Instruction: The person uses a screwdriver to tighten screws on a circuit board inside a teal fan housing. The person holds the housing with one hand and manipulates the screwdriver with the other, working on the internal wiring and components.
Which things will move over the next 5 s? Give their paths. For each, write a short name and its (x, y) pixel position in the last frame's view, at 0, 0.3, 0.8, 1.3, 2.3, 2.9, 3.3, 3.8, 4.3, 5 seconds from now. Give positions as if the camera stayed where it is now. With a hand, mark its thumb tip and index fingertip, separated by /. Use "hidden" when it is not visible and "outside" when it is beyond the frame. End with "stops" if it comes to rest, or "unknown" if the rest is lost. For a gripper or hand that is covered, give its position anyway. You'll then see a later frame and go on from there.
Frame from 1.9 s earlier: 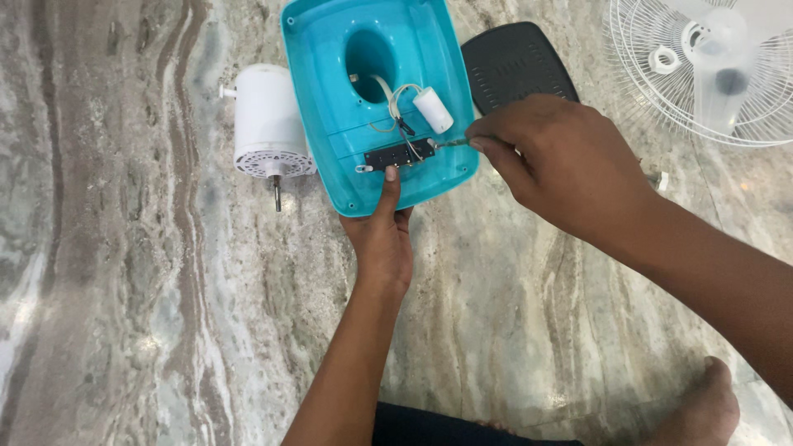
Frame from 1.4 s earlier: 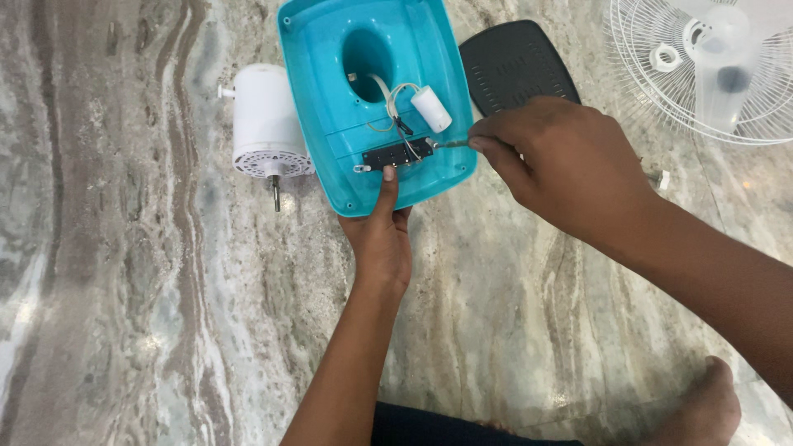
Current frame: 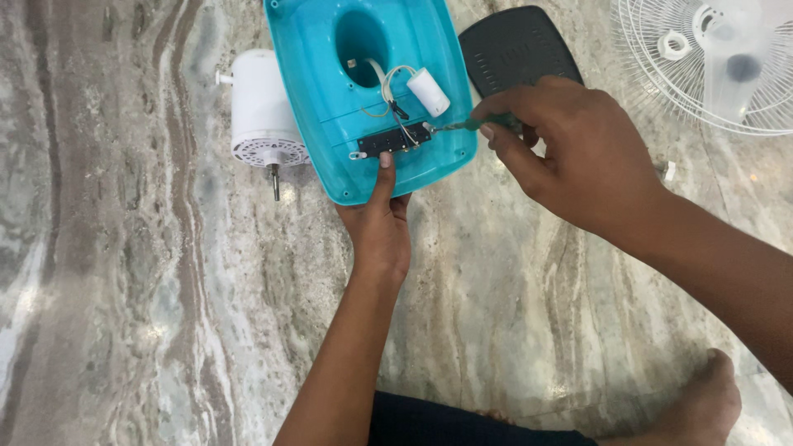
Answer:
green-handled screwdriver: (476, 123) (463, 128) (464, 127) (465, 122) (447, 127) (457, 127) (452, 127) (447, 126) (457, 123) (477, 106)
right hand: (489, 137)/(482, 118) (511, 137)/(473, 126) (499, 136)/(466, 119) (487, 142)/(472, 126) (484, 147)/(449, 126) (492, 140)/(465, 122) (465, 149)/(451, 122) (484, 141)/(450, 119) (477, 131)/(446, 103) (486, 119)/(472, 76)

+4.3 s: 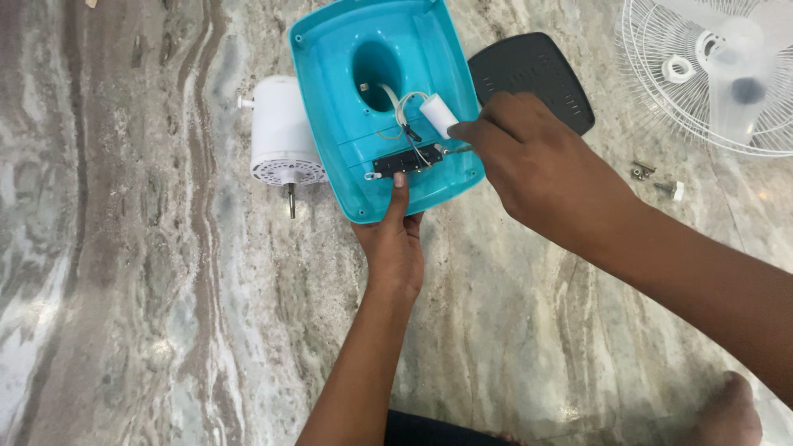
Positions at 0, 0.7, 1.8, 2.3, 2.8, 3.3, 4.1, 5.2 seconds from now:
green-handled screwdriver: (468, 149) (488, 133) (476, 139) (475, 140) (476, 141) (473, 143) (485, 135) (482, 144)
right hand: (488, 156)/(458, 129) (496, 145)/(483, 106) (484, 143)/(474, 112) (493, 159)/(477, 135) (512, 155)/(476, 129) (492, 155)/(479, 138) (484, 150)/(490, 126) (489, 149)/(487, 134)

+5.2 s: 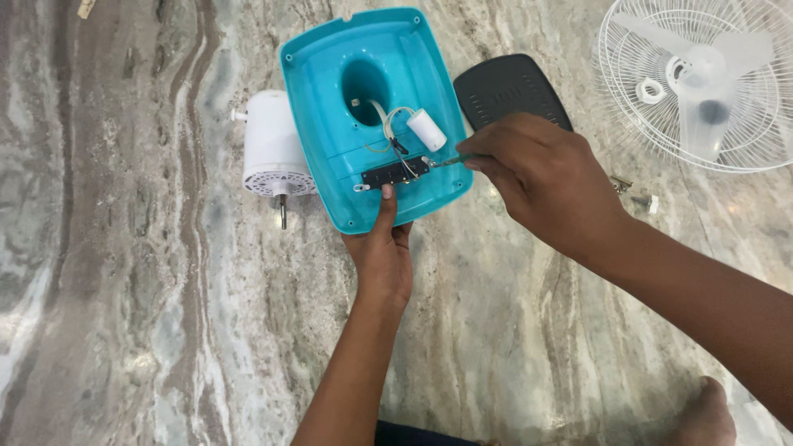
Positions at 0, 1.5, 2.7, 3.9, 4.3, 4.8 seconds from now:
green-handled screwdriver: (465, 159) (445, 163) (438, 164) (450, 167) (454, 166) (469, 164)
right hand: (471, 164)/(469, 149) (482, 175)/(448, 152) (473, 179)/(439, 161) (477, 177)/(449, 151) (476, 178)/(449, 156) (471, 169)/(464, 152)

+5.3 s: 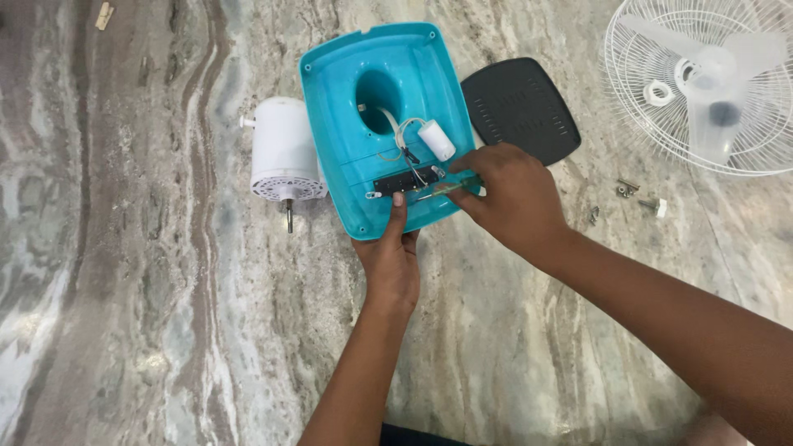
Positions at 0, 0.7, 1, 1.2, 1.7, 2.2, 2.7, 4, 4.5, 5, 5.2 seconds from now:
teal fan base housing: (390, 131) (384, 129) (388, 131) (395, 139) (393, 144) (391, 142) (384, 135) (400, 141) (395, 144) (472, 168) (493, 188)
green-handled screwdriver: (454, 187) (549, 136) (612, 165) (605, 185) (582, 181) (579, 138) (409, 196) (387, 104) (414, 121) (550, 164) (587, 178)
black switch circuit board: (405, 181) (402, 181) (405, 183) (409, 189) (405, 193) (405, 191) (396, 187) (375, 95) (376, 152) (467, 168) (488, 225)
white cylindrical capacitor: (436, 140) (431, 139) (433, 143) (438, 154) (433, 160) (433, 157) (428, 136) hidden (443, 151) (494, 183) (505, 204)
left hand: (400, 199)/(370, 181) (396, 197)/(364, 179) (399, 202)/(364, 185) (402, 208)/(367, 188) (398, 213)/(362, 192) (398, 209)/(365, 191) (397, 209)/(371, 190) (416, 219)/(381, 196) (414, 222)/(382, 197) (449, 233)/(420, 203) (456, 249)/(428, 212)
right hand: (452, 195)/(455, 174) (521, 139)/(523, 136) (588, 173)/(591, 175) (584, 194)/(590, 192) (569, 195)/(571, 188) (561, 143)/(556, 157) (418, 204)/(405, 169) (400, 115)/(392, 82) (417, 131)/(399, 104) (528, 163)/(519, 169) (565, 173)/(551, 173)

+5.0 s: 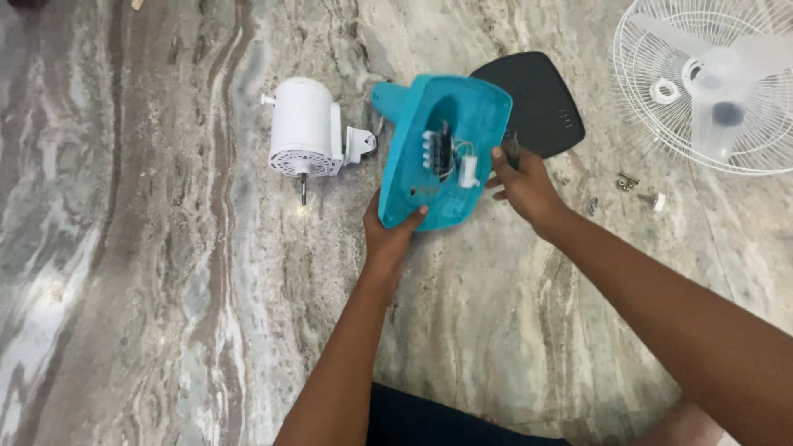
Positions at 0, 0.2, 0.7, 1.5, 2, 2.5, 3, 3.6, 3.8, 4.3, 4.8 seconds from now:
teal fan base housing: (444, 151) (461, 166) (495, 200) (488, 175) (452, 144) (428, 138) (400, 129) (399, 122) stops
green-handled screwdriver: (513, 150) (546, 163) (646, 161) (552, 186) (515, 208) (547, 122) (472, 92) (423, 159) (424, 145) (425, 140) (429, 149)
black switch circuit board: (440, 151) (458, 200) (497, 234) (491, 199) (457, 169) (450, 159) (425, 169) (426, 166) (429, 158) (420, 156) (424, 161)
white cylindrical capacitor: (468, 171) (477, 189) (505, 218) (492, 191) (465, 160) (453, 119) (433, 129) (442, 123) hidden hidden hidden
left hand: (426, 211)/(401, 187) (431, 224)/(407, 193) (384, 119)/(397, 102) (483, 143)/(480, 111) (434, 149)/(422, 151) (392, 184)/(395, 174) (364, 181)/(380, 171) (371, 174)/(387, 166) (374, 173)/(386, 163) (365, 174)/(382, 164) (363, 174)/(382, 163)
right hand: (493, 148)/(488, 156) (527, 158)/(516, 160) (641, 136)/(615, 127) (535, 188)/(524, 185) (506, 215)/(498, 221) (518, 122)/(514, 150) (457, 113)/(460, 104) (440, 177)/(424, 148) (440, 169)/(426, 139) (436, 166)/(417, 143) (443, 171)/(416, 150)

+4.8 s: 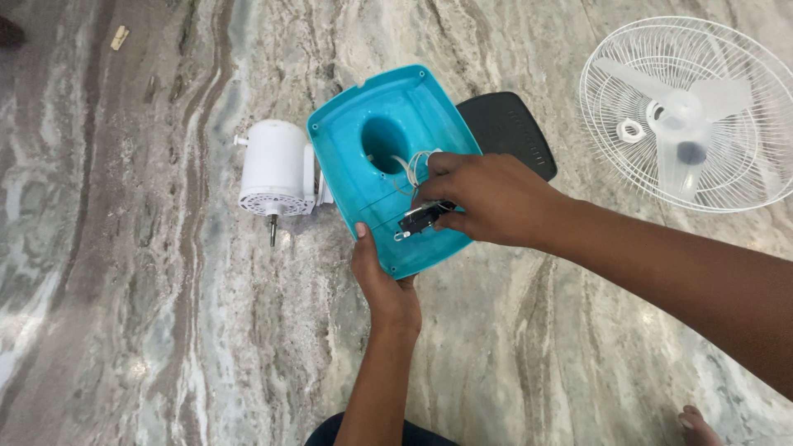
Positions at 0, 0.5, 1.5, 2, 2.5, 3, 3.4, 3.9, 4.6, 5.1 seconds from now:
teal fan base housing: (396, 171) (394, 172) (401, 175) (408, 176) (403, 178) (407, 178) (403, 178) (408, 179) (412, 183) (397, 177)
green-handled screwdriver: (431, 207) (438, 197) (454, 152) (427, 145) (429, 226) (422, 236) (420, 239) (422, 237) (391, 157) (434, 124)
black switch circuit board: (425, 217) (423, 218) (421, 217) (427, 220) (415, 225) (415, 230) (411, 229) (413, 228) (428, 226) (417, 218)
white cylindrical capacitor: hidden (431, 157) (437, 162) (411, 141) (393, 170) (395, 170) (392, 170) (395, 172) (396, 170) (390, 149)
left hand: (356, 228)/(379, 210) (360, 227)/(374, 208) (353, 229)/(374, 212) (372, 226)/(381, 219) (364, 229)/(378, 217) (366, 228)/(383, 220) (368, 229)/(379, 221) (372, 228)/(385, 222) (400, 236)/(391, 228) (387, 235)/(375, 225)
right hand: (445, 233)/(417, 207) (440, 223)/(423, 200) (449, 168)/(463, 156) (431, 150)/(432, 143) (428, 236)/(422, 216) (427, 234)/(414, 221) (431, 240)/(412, 221) (432, 242)/(414, 220) (401, 181)/(403, 165) (409, 167)/(401, 147)

